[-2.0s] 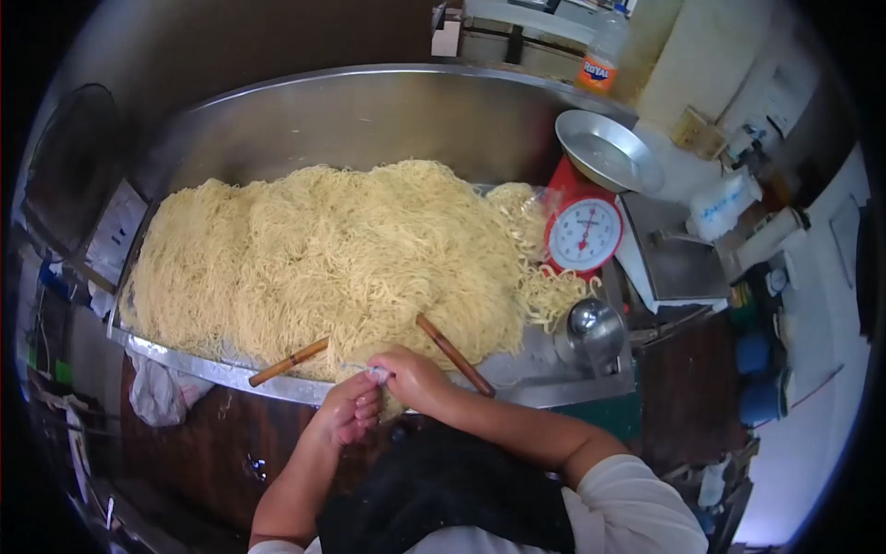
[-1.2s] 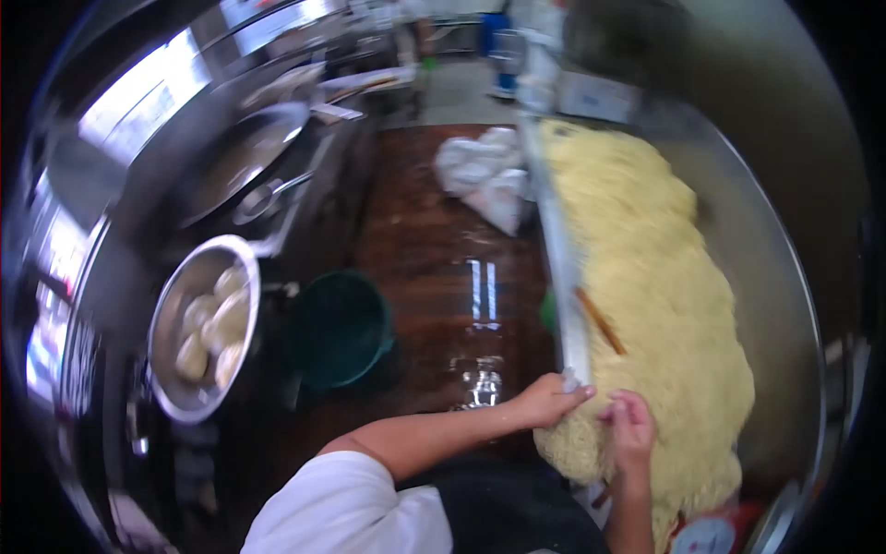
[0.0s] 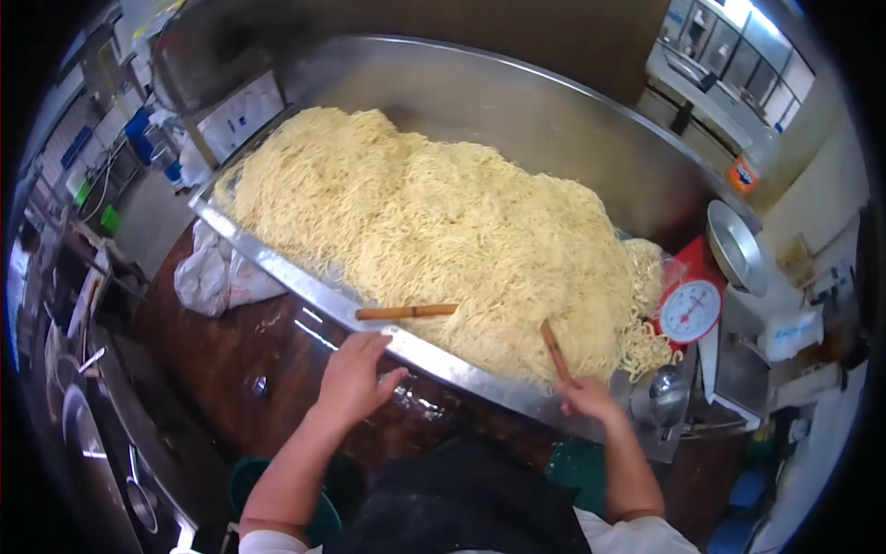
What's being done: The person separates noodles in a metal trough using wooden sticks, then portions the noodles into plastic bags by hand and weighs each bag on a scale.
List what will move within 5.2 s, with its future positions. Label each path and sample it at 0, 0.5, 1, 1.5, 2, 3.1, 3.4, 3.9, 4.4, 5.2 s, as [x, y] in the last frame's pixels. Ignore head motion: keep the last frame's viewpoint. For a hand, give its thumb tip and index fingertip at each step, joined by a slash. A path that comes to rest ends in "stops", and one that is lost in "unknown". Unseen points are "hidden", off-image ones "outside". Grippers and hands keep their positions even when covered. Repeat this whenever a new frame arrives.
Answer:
light brown wooden stick: [413, 312] [436, 344] [524, 403] [539, 346] [532, 337] [448, 291] [496, 310] [516, 284] [504, 275] [469, 288]
dark brown wooden stick: [556, 355] [462, 347] [523, 383] [536, 322] [524, 305] [447, 262] [499, 274] [518, 246] [510, 239] [483, 267]
heap of yellow noodles: [429, 242] [429, 242] [429, 242] [409, 232] [393, 207] [420, 209] [418, 214] [397, 134] [401, 186] [421, 217]
left hand: [398, 372]/[385, 338] [403, 368]/[397, 362] [362, 221]/[354, 200] [335, 168]/[335, 175] [299, 200]/[305, 183] [423, 138]/[437, 119] [378, 235]/[399, 218] [437, 40]/[457, 22] [399, 215]/[407, 206] [355, 207]/[371, 198]
right hand: [559, 388]/[561, 395] [434, 347]/[423, 342] [499, 428]/[510, 410] [529, 391]/[555, 371] [524, 360]/[542, 341] [447, 298]/[451, 284] [494, 380]/[513, 348] [487, 358]/[521, 317] [474, 323]/[497, 302] [468, 305]/[457, 299]

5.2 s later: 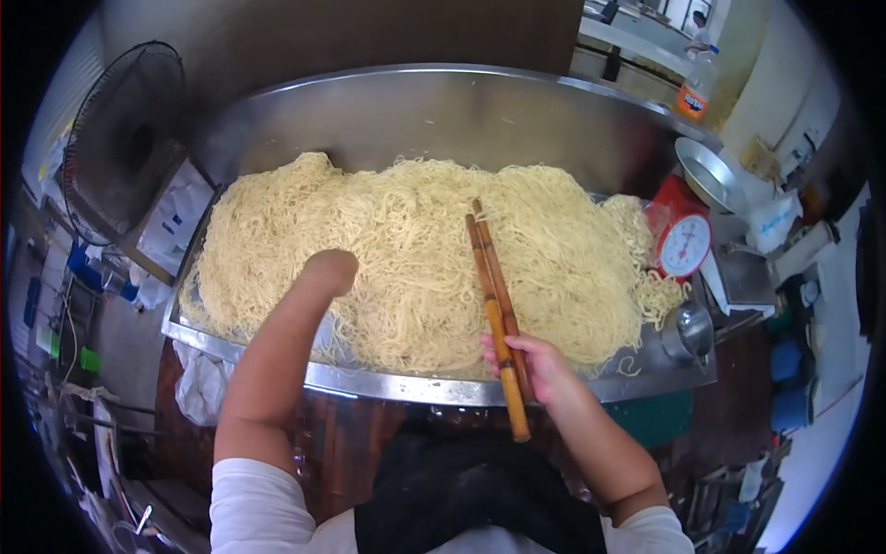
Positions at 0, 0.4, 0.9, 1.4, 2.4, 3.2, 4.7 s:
light brown wooden stick: [494, 319] [490, 318] [456, 306] [345, 249] [442, 198] [466, 180] [339, 278]
dark brown wooden stick: [501, 294] [498, 295] [474, 293] [580, 324] [630, 326] [665, 258] [554, 229]
heap of yellow noodles: [415, 266] [428, 254] [428, 254] [428, 254] [546, 226] [531, 215] [489, 215]
left hand: [341, 280]/[352, 262] [387, 280]/[400, 268] [463, 325]/[465, 328] [329, 254]/[317, 253] [440, 203]/[420, 201] [469, 184]/[463, 189] [280, 301]/[265, 319]
right hand: [508, 341]/[491, 337] [503, 342]/[486, 341] [468, 329]/[461, 325] [630, 385]/[626, 400] [676, 364]/[677, 357] [691, 279]/[688, 269] [572, 238]/[575, 241]

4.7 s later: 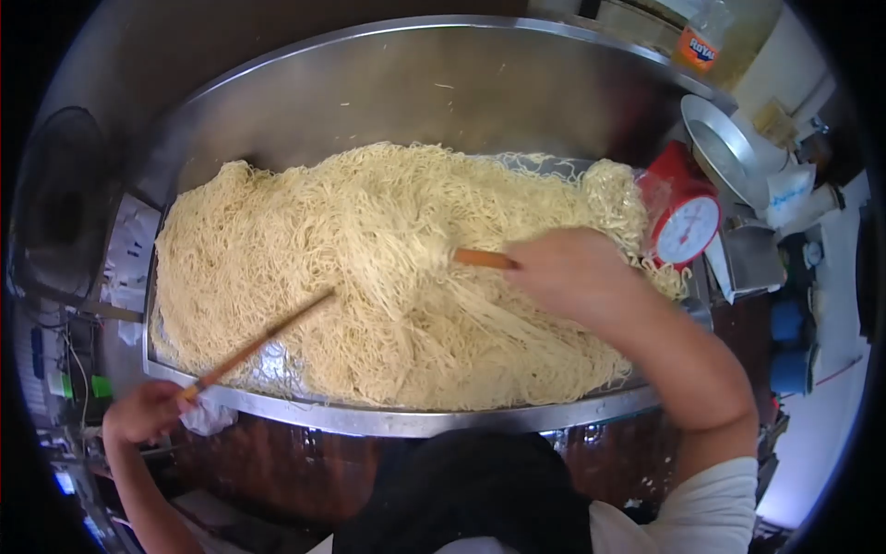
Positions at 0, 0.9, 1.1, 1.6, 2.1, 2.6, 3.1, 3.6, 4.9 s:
light brown wooden stick: [249, 350] [279, 336] [286, 333] [358, 276] [338, 326] [434, 356] [254, 424] [290, 388] [505, 269]
dark brown wooden stick: [501, 260] [567, 214] [540, 271] [641, 320] [669, 299] [673, 331] [457, 342] hidden [508, 263]
heap of yellow noodles: [388, 277] [371, 276] [388, 283] [422, 273] [448, 268] [419, 288] [311, 295] [269, 320] [309, 270]
left hand: [195, 402]/[192, 414] [339, 297]/[342, 301] [266, 356]/[255, 361] [373, 285]/[355, 287] [274, 354]/[258, 358] [471, 371]/[457, 361] [257, 438]/[255, 435] [292, 389]/[315, 390] [294, 238]/[290, 241]
right hand: [526, 276]/[533, 273] [509, 216]/[514, 217] [535, 279]/[548, 285] [643, 332]/[647, 330] [695, 337]/[695, 336] [712, 389]/[712, 376] [457, 351]/[472, 350] [392, 369]/[401, 370] [621, 417]/[623, 347]

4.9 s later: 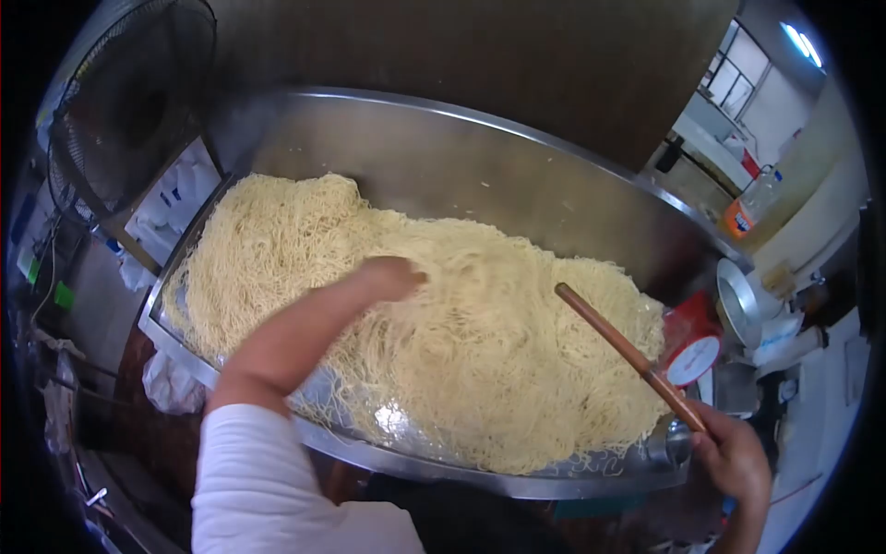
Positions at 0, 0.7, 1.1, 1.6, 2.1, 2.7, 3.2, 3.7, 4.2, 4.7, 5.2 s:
light brown wooden stick: [640, 363] [224, 246] [346, 335] [380, 244] [518, 355] [548, 390] [551, 319] [602, 451] [606, 448] [502, 394] [512, 405]
dark brown wooden stick: [642, 360] [627, 351] [607, 349] [621, 347] [525, 364] [569, 390] [561, 315] [605, 447] [611, 445] [504, 394] [507, 407]
heap of yellow noodles: [422, 319] [417, 287] [408, 311] [443, 325] [443, 325] [440, 330] [430, 322] [411, 319] [419, 325] [411, 321] [420, 324]
left hand: [421, 286]/[405, 285] [199, 259]/[190, 260] [392, 344]/[382, 342] [332, 284]/[334, 293] [513, 398]/[523, 391] [481, 269]/[479, 252] [478, 223]/[474, 207] [461, 377]/[467, 346] [393, 231]/[397, 214] [514, 285]/[507, 260] [449, 253]/[447, 247]
right hand: [693, 441]/[694, 408] [644, 365]/[639, 361] [525, 323]/[533, 321] [610, 359]/[608, 352] [503, 422]/[492, 407] [568, 489]/[572, 460] [585, 356]/[577, 328] [648, 549]/[658, 505] outside/[684, 526] [503, 462]/[520, 431] [522, 468]/[542, 449]

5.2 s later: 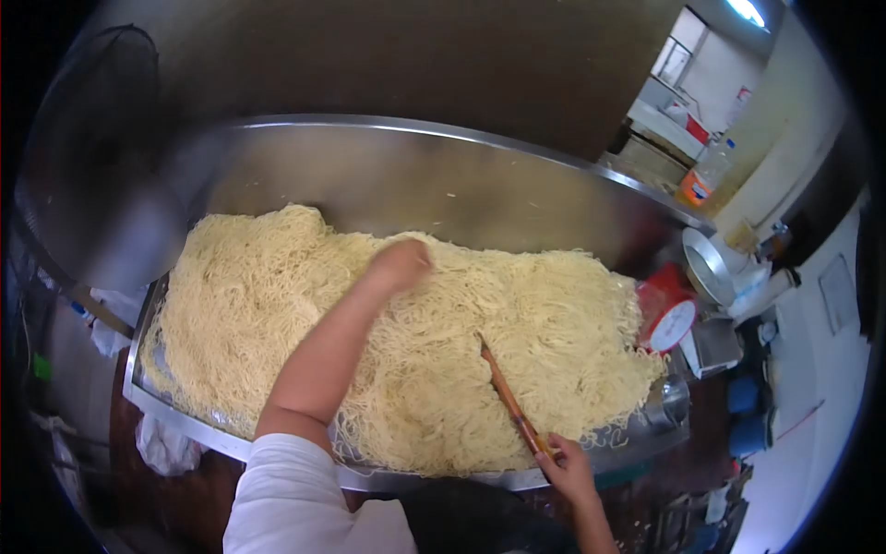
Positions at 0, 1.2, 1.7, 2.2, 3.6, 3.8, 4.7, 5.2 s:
clear plastic bag: hidden hidden hidden hidden [38, 348] [96, 372] [142, 393] [136, 404]
heap of yellow noodles: [401, 339] [367, 341] [379, 317] [379, 317] [379, 317] [379, 317] [379, 317] [245, 312]
left hand: [429, 271]/[425, 264] [432, 295]/[437, 275] [375, 481]/[373, 469] [272, 516]/[269, 500] unknown
right hand: [539, 459]/[553, 437] [579, 486]/[584, 476] [504, 519]/[509, 506] outside/[416, 544] [89, 402]/[80, 375] [112, 410]/[112, 395] [180, 403]/[186, 384] [185, 314]/[181, 290]

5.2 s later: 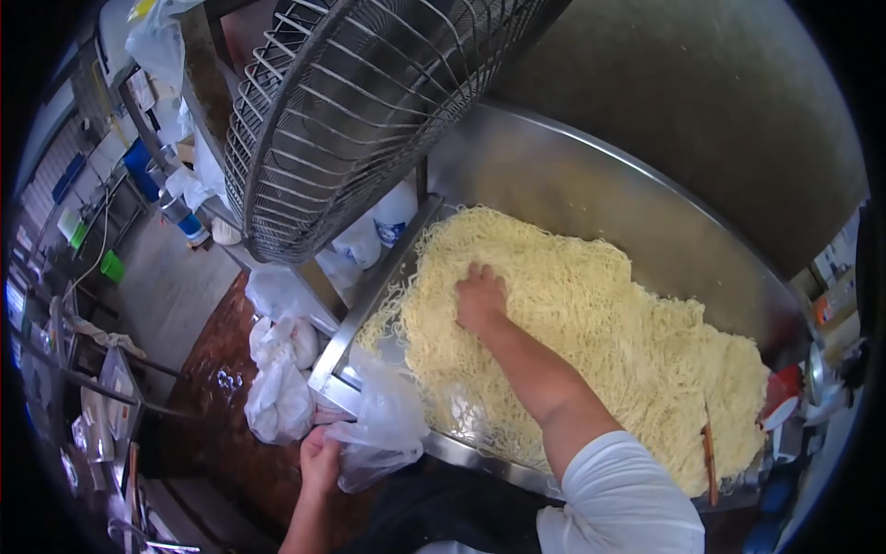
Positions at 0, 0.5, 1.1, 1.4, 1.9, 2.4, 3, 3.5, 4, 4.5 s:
clear plastic bag: [381, 420] [390, 411] [409, 377] [443, 396] [450, 427] [472, 415] [587, 287] [678, 333] [536, 377] [514, 411]
heap of yellow noodles: [568, 339] [573, 356] [600, 365] [603, 366] [627, 363] [678, 383] [649, 384] [685, 385] [645, 376] [645, 376]
left hand: [337, 433]/[343, 434] [358, 415]/[360, 421] [379, 394]/[388, 401] [395, 395]/[403, 401] [389, 356]/[399, 367] [399, 338]/[412, 348] [521, 208]/[523, 230] [656, 355]/[658, 335] [561, 345]/[570, 329] [510, 417]/[508, 382]
right hand: [466, 317]/[464, 288] [640, 231]/[633, 212] [659, 303]/[658, 264] [558, 366]/[575, 339] [791, 349]/[793, 313] unknown

